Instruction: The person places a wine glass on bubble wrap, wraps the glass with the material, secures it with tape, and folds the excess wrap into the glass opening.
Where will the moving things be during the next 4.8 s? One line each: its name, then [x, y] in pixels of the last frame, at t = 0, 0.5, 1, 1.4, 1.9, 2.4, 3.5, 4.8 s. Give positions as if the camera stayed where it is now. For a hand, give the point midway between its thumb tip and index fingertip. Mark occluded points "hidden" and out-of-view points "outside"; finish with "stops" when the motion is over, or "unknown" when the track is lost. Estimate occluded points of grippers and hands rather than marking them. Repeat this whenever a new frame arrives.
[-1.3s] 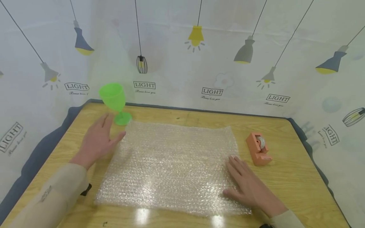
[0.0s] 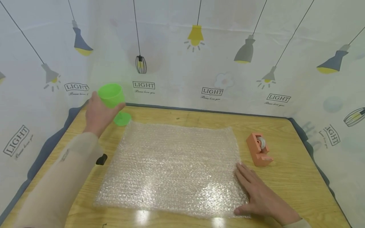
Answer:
green plastic wine glass: [115, 103] [115, 102] [115, 102] [112, 101] [113, 102] [120, 106] [131, 118] [157, 128]
left hand: [116, 98] [116, 98] [116, 97] [112, 96] [114, 96] [121, 101] [132, 113] [158, 120]
right hand: [231, 186] [232, 186] [232, 186] [229, 184] [228, 181] [225, 180] [224, 177] [221, 176]

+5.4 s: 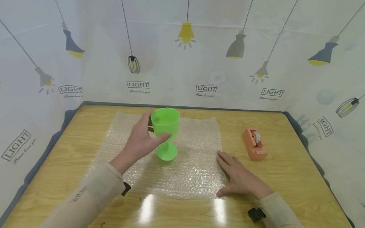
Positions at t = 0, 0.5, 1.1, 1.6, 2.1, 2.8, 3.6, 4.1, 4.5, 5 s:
green plastic wine glass: [165, 132] [175, 135] [187, 139] [196, 144] [205, 150] [209, 156] [209, 159] stops
left hand: [166, 123] [176, 125] [186, 128] [195, 130] [204, 135] [207, 140] [207, 146] stops

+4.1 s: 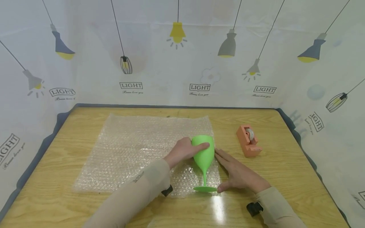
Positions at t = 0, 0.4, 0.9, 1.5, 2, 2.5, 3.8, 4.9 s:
green plastic wine glass: [204, 158] [203, 158] [203, 158] [203, 157] [202, 158] [200, 157] [192, 158] [187, 158]
left hand: [202, 146] [200, 147] [201, 147] [200, 148] [199, 147] [195, 142] [195, 147] [188, 146]
right hand: [214, 168] [215, 159] [215, 151] [214, 147] [211, 147] [209, 145] [197, 144] [198, 143]

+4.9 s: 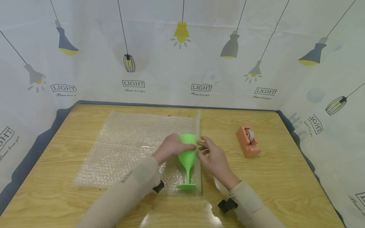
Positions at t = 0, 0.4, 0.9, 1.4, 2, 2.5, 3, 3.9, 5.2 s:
green plastic wine glass: [188, 157] [186, 157] [184, 157] [182, 157] [180, 157] [177, 157] [177, 157] [176, 157] [174, 157]
left hand: [189, 146] [186, 146] [183, 148] [180, 147] [174, 143] [173, 144] [172, 142] [170, 144] [168, 142]
right hand: [199, 142] [196, 143] [194, 142] [190, 140] [182, 138] [177, 138] [183, 139] [177, 144] [175, 142]

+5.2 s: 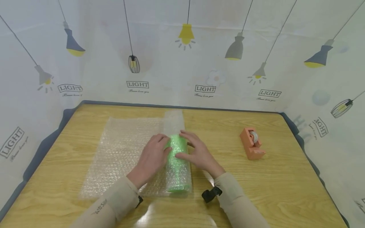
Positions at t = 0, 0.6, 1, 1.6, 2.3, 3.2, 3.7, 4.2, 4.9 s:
clear bubble wrap sheet: [152, 154] [152, 154] [155, 155] [159, 156] [158, 156] [157, 156] [157, 156] [158, 156] [162, 156]
right hand: [178, 143] [184, 143] [184, 144] [186, 145] [182, 145] [178, 147] [180, 144] [181, 144] [184, 146]

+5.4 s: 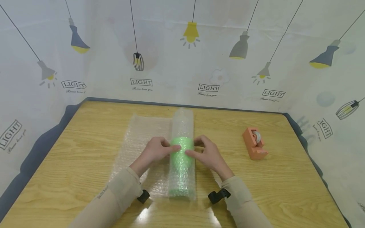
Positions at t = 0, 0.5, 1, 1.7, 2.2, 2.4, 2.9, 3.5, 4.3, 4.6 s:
clear bubble wrap sheet: [170, 155] [171, 155] [170, 155] [170, 156] [169, 156] [169, 156] [175, 157] [174, 157] [176, 157] [180, 158]

